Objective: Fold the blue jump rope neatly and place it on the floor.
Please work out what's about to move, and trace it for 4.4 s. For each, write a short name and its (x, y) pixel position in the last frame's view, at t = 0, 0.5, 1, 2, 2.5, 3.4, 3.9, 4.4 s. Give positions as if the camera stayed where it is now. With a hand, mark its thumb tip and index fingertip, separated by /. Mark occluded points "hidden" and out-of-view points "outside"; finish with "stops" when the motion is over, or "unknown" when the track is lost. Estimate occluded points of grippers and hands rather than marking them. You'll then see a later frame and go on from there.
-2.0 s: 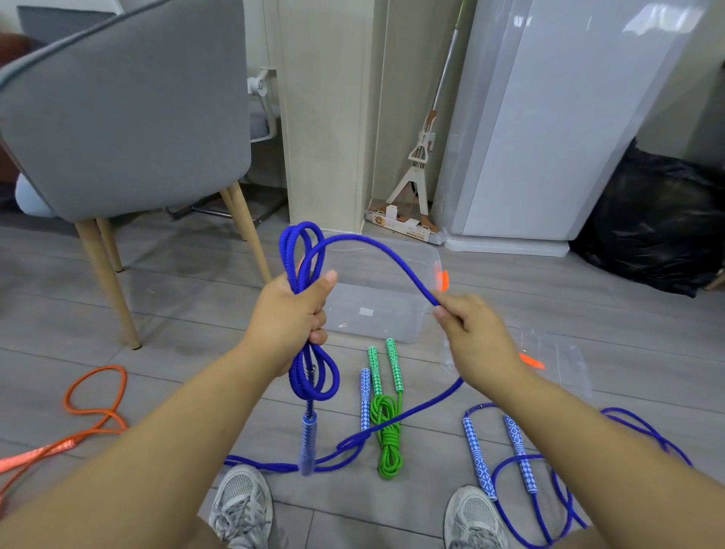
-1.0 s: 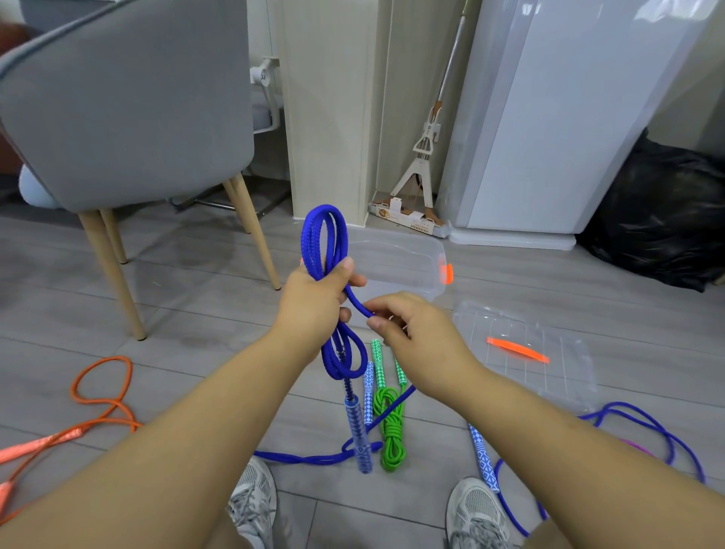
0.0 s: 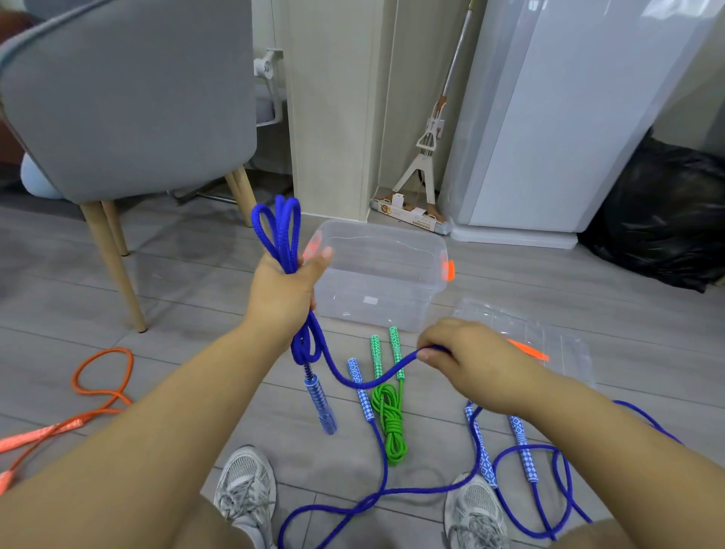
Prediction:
blue jump rope with patterned handles: (289, 263) (330, 277) (344, 288) (309, 280) (337, 279) (308, 298) (309, 275) (305, 267)
left hand: (327, 246)/(314, 264) (358, 247)/(354, 303) (392, 286)/(371, 311) (347, 291)/(332, 290) (372, 282)/(370, 281) (315, 254)/(330, 258) (341, 260)/(329, 288) (340, 242)/(336, 274)
right hand: (417, 347)/(415, 352) (354, 303)/(360, 315) (371, 296)/(373, 308) (450, 300)/(429, 295) (394, 277)/(399, 283) (432, 347)/(429, 360) (377, 342)/(369, 314) (368, 355)/(359, 342)

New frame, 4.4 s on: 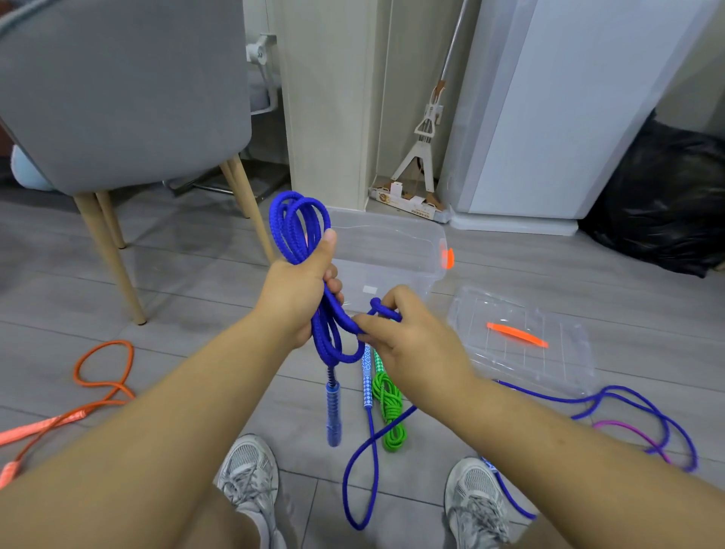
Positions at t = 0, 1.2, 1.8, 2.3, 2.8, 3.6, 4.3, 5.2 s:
blue jump rope with patterned handles: (300, 255) (333, 287) (344, 294) (280, 256) (313, 264) (302, 259) (306, 269) (333, 287)
left hand: (335, 229)/(332, 261) (371, 270)/(365, 300) (392, 306)/(365, 316) (316, 270)/(303, 274) (349, 260)/(340, 282) (336, 254)/(345, 261) (345, 265)/(333, 275) (386, 308)/(364, 307)
right hand: (366, 342)/(356, 330) (364, 298)/(373, 325) (379, 303)/(379, 301) (443, 300)/(425, 291) (390, 283)/(380, 280) (408, 310)/(398, 313) (404, 316)/(399, 323) (387, 306)/(393, 309)

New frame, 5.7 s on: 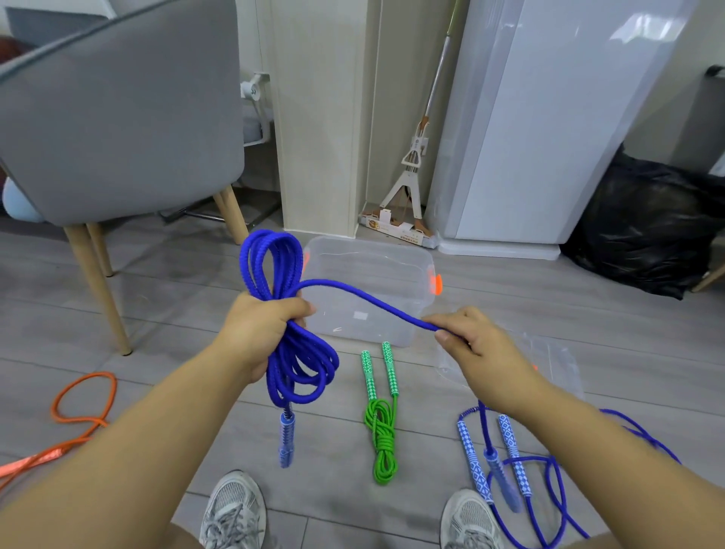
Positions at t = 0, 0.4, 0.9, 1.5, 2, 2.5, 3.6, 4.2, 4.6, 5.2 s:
blue jump rope with patterned handles: (275, 292) (314, 301) (322, 303) (354, 339) (350, 341) (357, 337) (360, 338) (333, 315) (354, 336) (366, 366)
left hand: (313, 309)/(306, 304) (353, 306)/(347, 312) (358, 306)/(352, 312) (369, 382)/(356, 367) (363, 373)/(350, 358) (365, 354)/(358, 351) (393, 368)/(368, 362) (359, 319)/(333, 323) (373, 329)/(348, 351) (359, 381)/(351, 370)
right hand: (436, 329)/(415, 317) (395, 303)/(396, 301) (381, 305)/(382, 298) (358, 328)/(367, 250) (387, 308)/(376, 308) (396, 307)/(392, 311) (401, 313)/(401, 319) (376, 362)/(373, 371) (375, 322)/(363, 325) (364, 314)/(365, 316)

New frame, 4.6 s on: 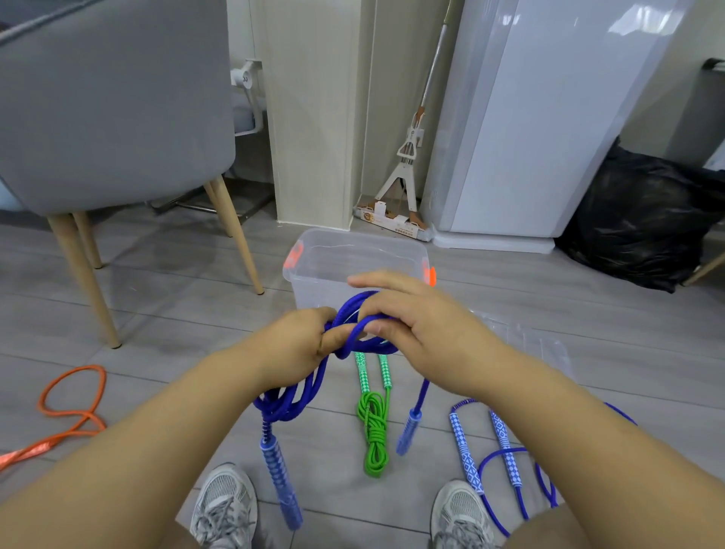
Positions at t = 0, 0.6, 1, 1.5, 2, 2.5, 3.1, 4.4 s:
blue jump rope with patterned handles: (343, 328) (355, 359) (355, 330) (330, 304) (363, 369) (338, 313) (333, 326) (349, 302)
left hand: (362, 322)/(337, 344) (348, 374)/(340, 363) (368, 357)/(357, 348) (346, 308)/(329, 315) (378, 389)/(352, 376) (367, 322)/(359, 286) (342, 332)/(325, 337) (361, 275)/(347, 298)
right hand: (364, 315)/(352, 317) (353, 307)/(354, 308) (397, 325)/(389, 326) (361, 351)/(362, 364) (355, 333)/(367, 326) (377, 338)/(367, 359) (360, 347)/(374, 362) (344, 309)/(350, 318)

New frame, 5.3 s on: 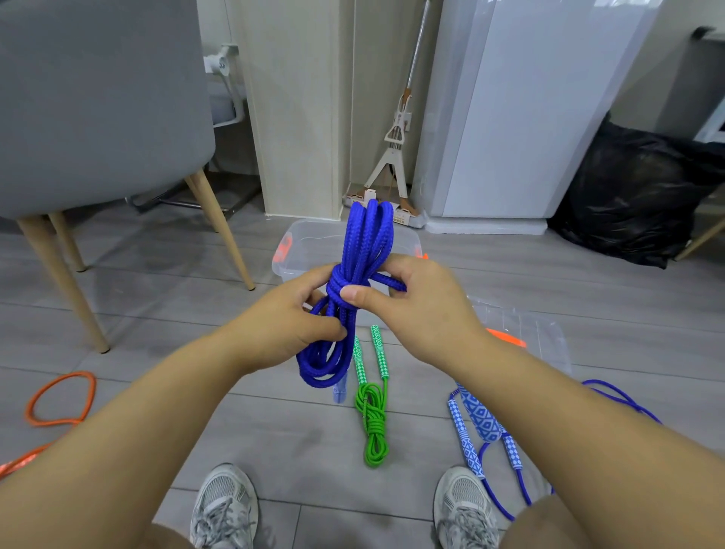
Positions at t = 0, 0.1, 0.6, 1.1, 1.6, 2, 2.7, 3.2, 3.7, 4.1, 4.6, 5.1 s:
blue jump rope with patterned handles: (342, 288) (341, 287) (340, 281) (345, 276) (349, 274) (350, 275) (348, 285) (339, 275) (334, 274) (343, 274) (352, 268) (359, 269)
left hand: (349, 331)/(372, 271) (349, 328)/(371, 270) (344, 316)/(362, 268) (344, 328)/(364, 262) (345, 321)/(366, 251) (335, 314)/(362, 252) (356, 313)/(366, 272) (355, 289)/(341, 285) (346, 285)/(335, 285) (349, 285)/(346, 285) (354, 284)/(358, 281) (348, 288)/(361, 281)
right hand: (345, 286)/(342, 272) (343, 285)/(342, 271) (342, 276)/(339, 262) (349, 268)/(345, 258) (350, 267)/(346, 255) (348, 273)/(343, 261) (350, 286)/(343, 276) (373, 305)/(386, 325) (407, 281)/(414, 306) (427, 269)/(417, 279) (400, 295)/(414, 277) (412, 258)/(423, 254)

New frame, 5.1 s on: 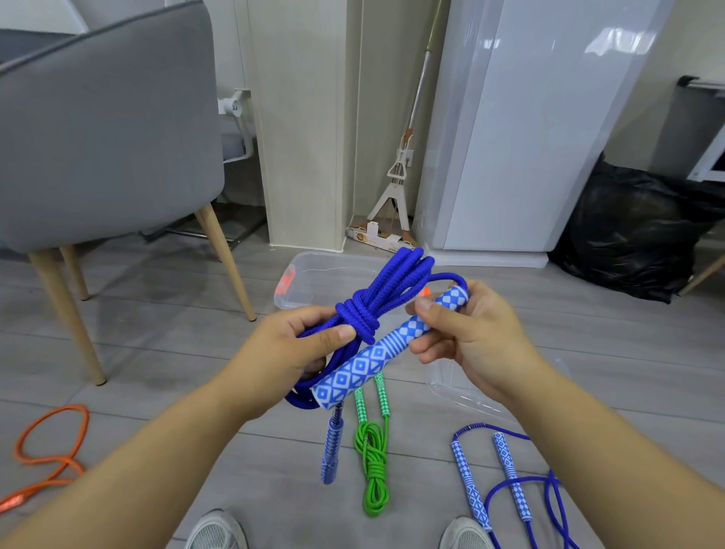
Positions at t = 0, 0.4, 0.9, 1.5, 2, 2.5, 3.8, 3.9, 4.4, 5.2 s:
blue jump rope with patterned handles: (359, 314) (361, 305) (364, 304) (366, 296) (369, 288) (375, 312) (352, 348) (357, 349) (399, 342) (397, 396)
left hand: (348, 333)/(361, 326) (350, 316)/(366, 312) (377, 383)/(372, 317) (374, 348)/(351, 305) (369, 333)/(353, 298) (357, 345)/(370, 312) (381, 367)/(377, 341) (389, 379)/(380, 325) (374, 395)/(346, 367) (324, 401)/(317, 394)
right hand: (413, 304)/(423, 300) (422, 289)/(418, 288) (420, 303)/(428, 281) (416, 291)/(429, 278) (406, 286)/(418, 276) (400, 313)/(405, 292) (358, 358)/(363, 330) (378, 323)/(382, 327) (440, 317)/(432, 318) (440, 389)/(438, 381)

